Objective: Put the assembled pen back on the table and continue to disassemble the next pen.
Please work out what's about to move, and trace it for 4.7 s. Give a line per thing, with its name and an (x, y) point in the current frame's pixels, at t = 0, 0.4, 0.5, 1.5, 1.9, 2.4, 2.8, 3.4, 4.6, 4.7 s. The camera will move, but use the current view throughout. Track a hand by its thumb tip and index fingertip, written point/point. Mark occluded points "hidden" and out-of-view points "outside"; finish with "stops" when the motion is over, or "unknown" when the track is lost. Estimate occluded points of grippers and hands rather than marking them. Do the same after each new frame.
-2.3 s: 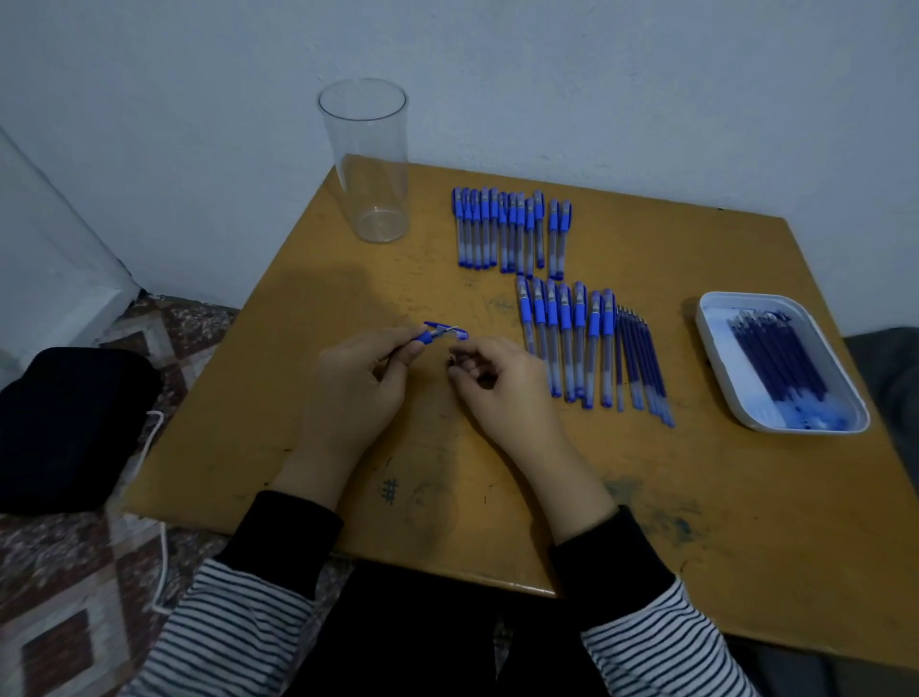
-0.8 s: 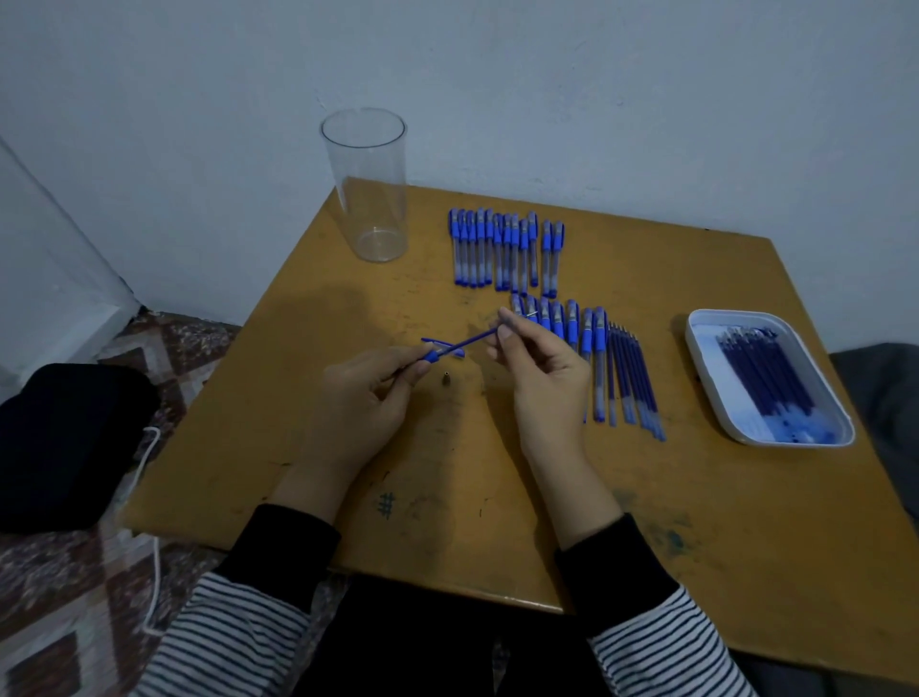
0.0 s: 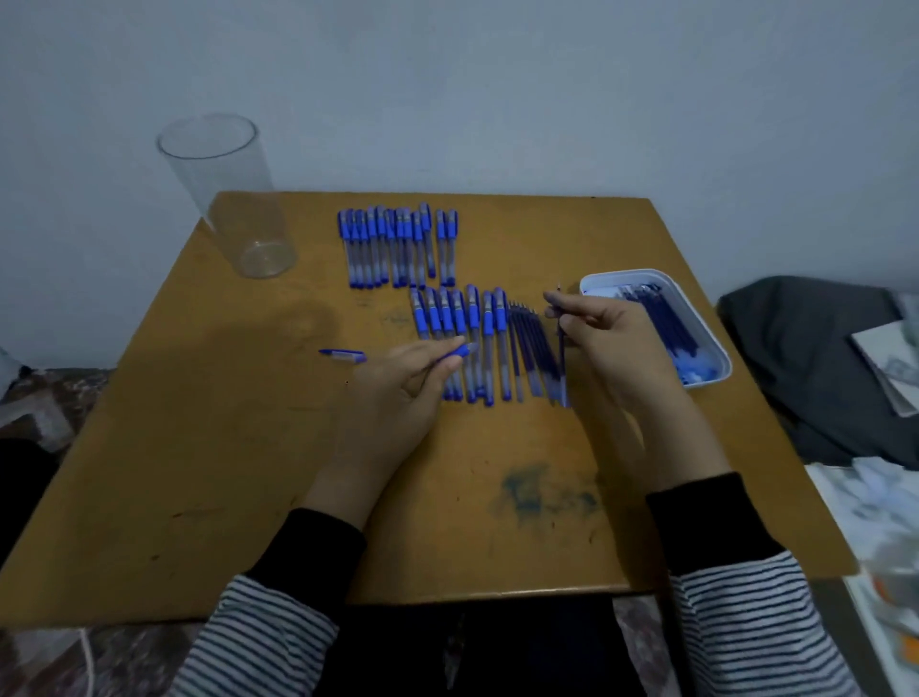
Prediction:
clear pen barrel with blue grip: (442, 359) (467, 354) (467, 354) (520, 354) (524, 362) (524, 363) (525, 364) (519, 359) (511, 355) (510, 356)
blue ink refill: hidden hidden hidden hidden hidden (619, 325) (617, 325) (605, 314) (581, 319) (573, 322)
left hand: (449, 357)/(454, 333) (477, 349)/(482, 325) (478, 349)/(481, 325) (534, 354)/(532, 330) (535, 362)/(537, 338) (534, 363)/(538, 338) (535, 365)/(538, 338) (534, 358)/(533, 331) (522, 353)/(520, 327) (522, 354)/(520, 327)
right hand: (567, 317)/(546, 293) (563, 329)/(544, 310) (554, 331)/(541, 313) (656, 328)/(646, 315) (654, 347)/(639, 344) (633, 345)/(630, 339) (643, 342)/(624, 336) (595, 324)/(601, 305) (580, 330)/(580, 306) (573, 330)/(589, 303)

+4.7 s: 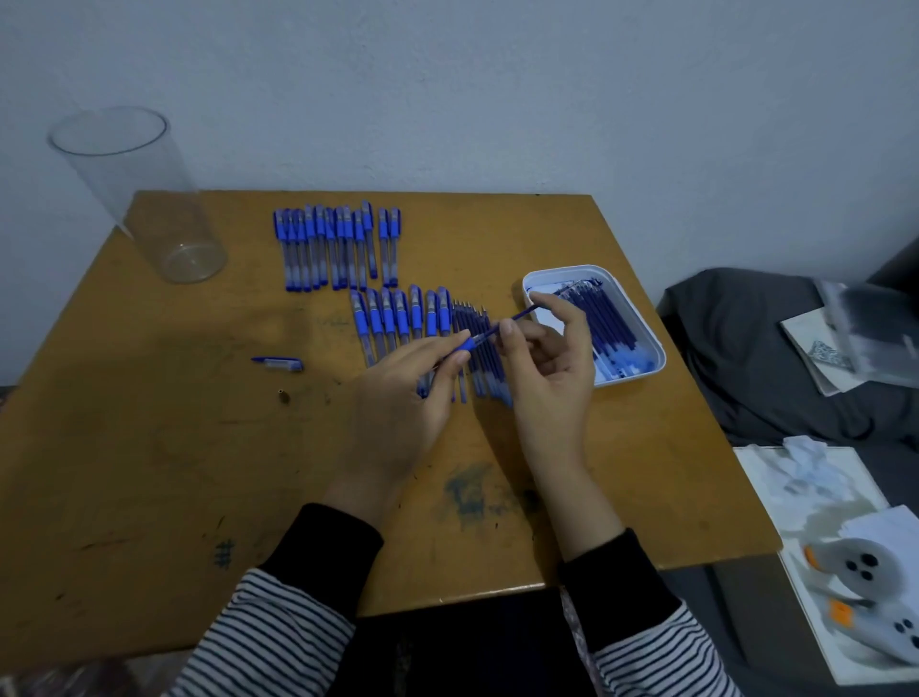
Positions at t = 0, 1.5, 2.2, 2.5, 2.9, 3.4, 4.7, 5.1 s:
clear pen barrel with blue grip: (449, 356) (357, 380) (209, 404) (205, 403) (211, 405) (213, 407) (235, 419) (238, 422)
small metal pen tip cone: (284, 397) (284, 397) (284, 397) (284, 397) (287, 390) (276, 368) (271, 400) (276, 404)
blue ink refill: (510, 320) (394, 358) (249, 376) (244, 375) (249, 377) (253, 380) hidden hidden
left hand: (461, 355)/(459, 327) (363, 374)/(361, 347) (221, 398)/(221, 371) (214, 402)/(217, 373) (221, 402)/(220, 377) (220, 402)/(223, 379) (242, 416)/(244, 394) (246, 422)/(249, 396)
right hand: (509, 328)/(524, 301) (405, 366)/(408, 338) (290, 400)/(291, 372) (276, 399)/(283, 373) (287, 397)/(279, 381) (286, 374)/(278, 356) (269, 402)/(263, 397) (279, 403)/(267, 401)

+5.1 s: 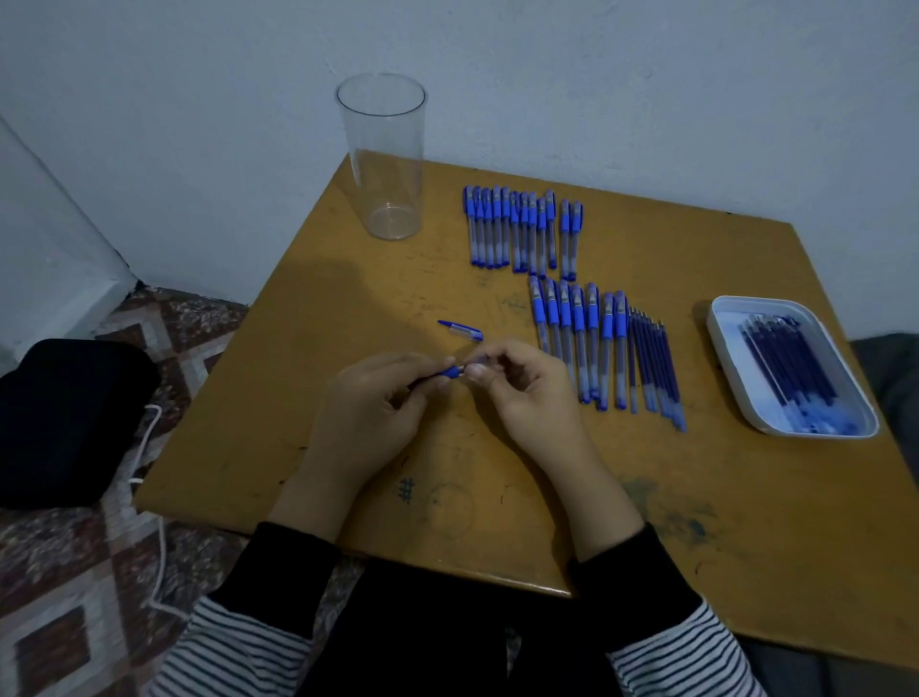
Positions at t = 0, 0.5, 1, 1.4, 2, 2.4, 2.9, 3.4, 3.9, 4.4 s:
clear pen barrel with blue grip: (432, 377) (401, 351) (398, 352) (401, 355) (406, 354) (405, 356) (409, 347) (536, 328) stops
blue pen cap: (462, 331) (462, 331) (459, 327) (463, 319) (452, 328) (447, 330) (451, 319) (540, 271) (524, 286) (523, 286)
small metal pen tip cone: (468, 369) (436, 334) (436, 336) (443, 336) hidden hidden hidden hidden hidden hidden
left hand: (439, 379)/(446, 356) (408, 349)/(414, 330) (410, 353)/(413, 331) (415, 357)/(415, 337) (422, 354)/(415, 334) (412, 355)/(411, 334) (418, 345)/(417, 323) (444, 339)/(448, 308) (483, 311)/(466, 268) (481, 301)/(463, 255)
right hand: (471, 369)/(464, 365) (477, 342)/(488, 317) (473, 330)/(472, 318) (483, 327)/(477, 310) (464, 333)/(463, 310) (456, 335)/(470, 335) (456, 329)/(474, 323) (536, 261)/(537, 254) (515, 274)/(522, 269) (518, 268)/(522, 265)

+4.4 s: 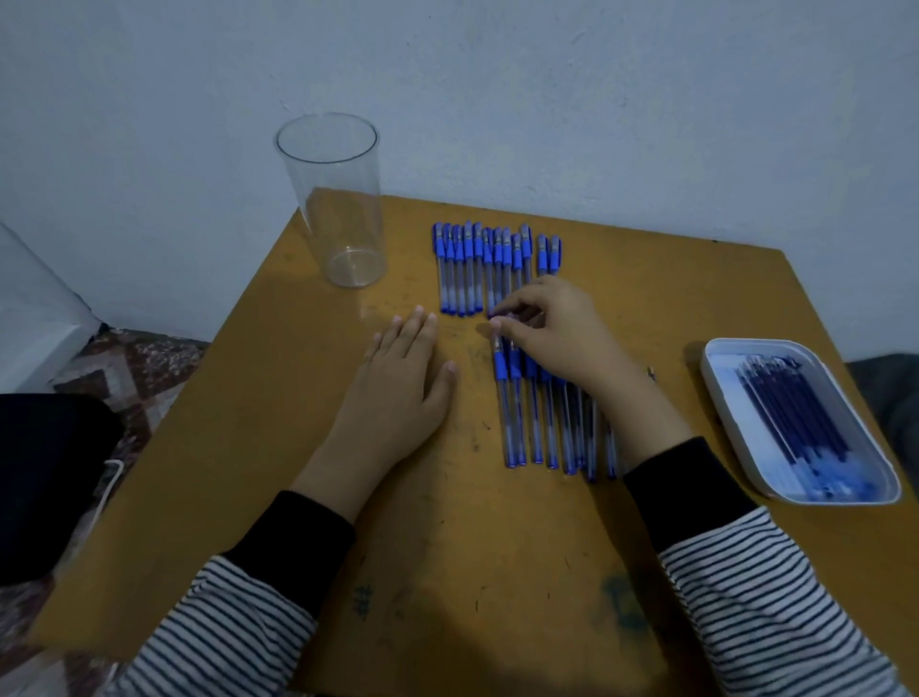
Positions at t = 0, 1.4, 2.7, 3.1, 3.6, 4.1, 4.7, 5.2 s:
clear pen barrel with blue grip: (554, 262) (579, 283) (468, 463) (468, 476) (467, 474) (465, 476) (465, 479) (390, 432)
blue pen cap: (554, 247) (570, 251) (501, 428) (499, 440) (496, 438) (497, 436) (503, 426) (466, 399)
left hand: (450, 357)/(430, 304) (482, 294)/(480, 253) (469, 467)/(477, 429) (469, 475)/(479, 439) (466, 471)/(477, 434) (464, 472)/(479, 431) (464, 472)/(485, 419) (407, 430)/(402, 396)
right hand: (490, 318)/(495, 312) (576, 288)/(574, 271) (493, 433)/(502, 400) (501, 438)/(517, 437) (504, 435)/(515, 433) (503, 436)/(517, 433) (512, 425)/(523, 410) (488, 408)/(485, 384)

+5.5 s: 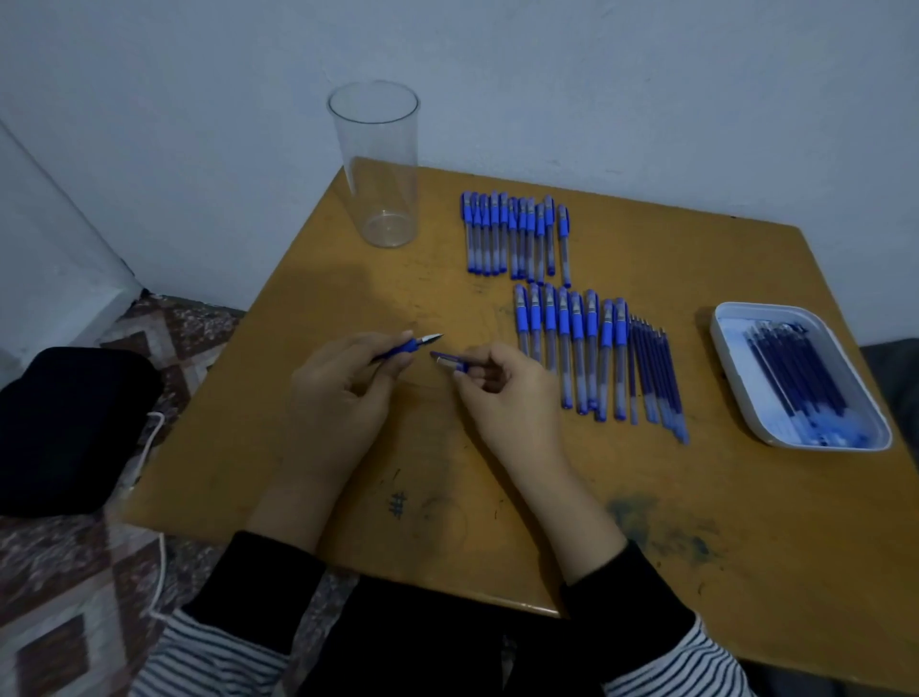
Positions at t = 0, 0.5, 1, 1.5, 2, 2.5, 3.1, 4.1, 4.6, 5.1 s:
clear pen barrel with blue grip: (393, 352) (398, 362) (415, 379) (417, 381) (415, 382) (414, 381) (414, 381) (422, 390) (413, 377) (471, 372)
small metal pen tip cone: (431, 338) (435, 348) (450, 370) (451, 372) (459, 372) (465, 369) (470, 401) stops
blue ink refill: hidden hidden hidden hidden hidden (452, 372) (451, 369) (465, 384) (485, 354) (596, 346)
left hand: (402, 353)/(405, 331) (404, 363)/(408, 340) (421, 376)/(431, 359) (423, 377)/(434, 359) (423, 381)/(432, 360) (424, 378)/(430, 360) (420, 379)/(429, 361) (430, 388)/(440, 367) (422, 376)/(428, 354) (474, 373)/(488, 348)
right hand: (458, 371)/(457, 362) (459, 372)/(459, 352) (455, 368)/(449, 360) (449, 366)/(453, 358) (447, 380)/(453, 357) (473, 374)/(467, 359) (469, 404)/(464, 398) (486, 383)/(479, 373) (516, 362)/(515, 341) (649, 344)/(651, 329)

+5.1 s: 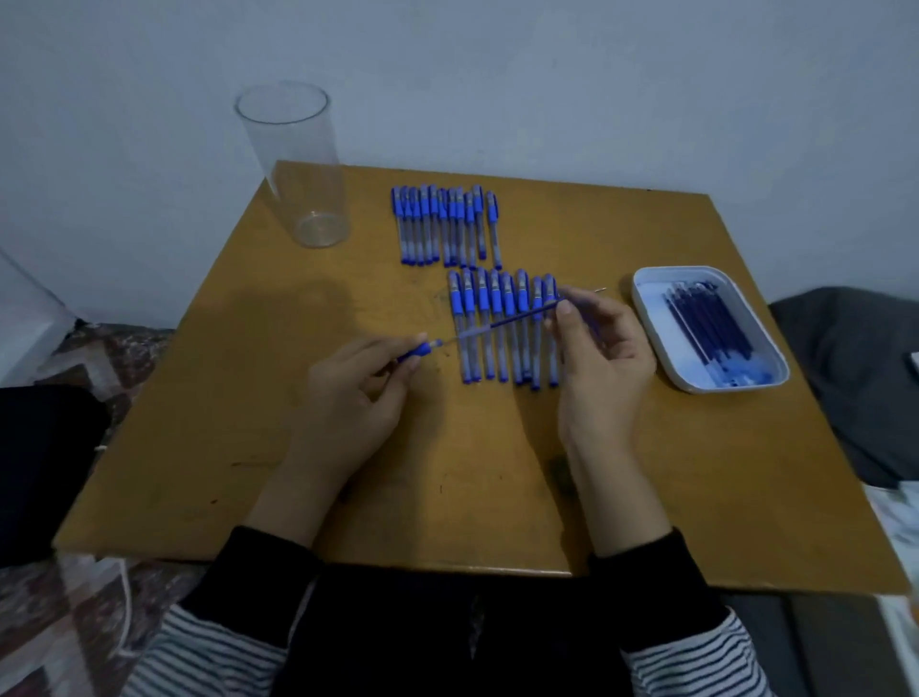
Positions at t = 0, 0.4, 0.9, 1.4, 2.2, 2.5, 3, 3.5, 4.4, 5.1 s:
clear pen barrel with blue grip: (405, 356) (517, 349) (541, 337) (538, 338) (580, 348) stops
blue ink refill: (517, 318) (647, 352) (604, 344) (602, 347) (614, 356) (614, 356) (614, 356) (614, 356) (614, 356) hidden
left hand: (408, 357)/(418, 332) (529, 343)/(536, 318) (550, 337)/(555, 310) (549, 337)/(554, 310) (591, 346)/(596, 322) (596, 349)/(601, 326) (592, 352)/(598, 327) (593, 353)/(598, 328) (596, 354)/(603, 325) (591, 348)/(596, 320)
right hand: (565, 311)/(566, 297) (653, 316)/(644, 287) (622, 330)/(602, 319) (612, 326)/(596, 312) (710, 329)/(699, 312) (709, 349)/(691, 337) (704, 354)/(690, 341) (705, 346)/(680, 332) (671, 319)/(677, 306) (644, 339)/(640, 323)

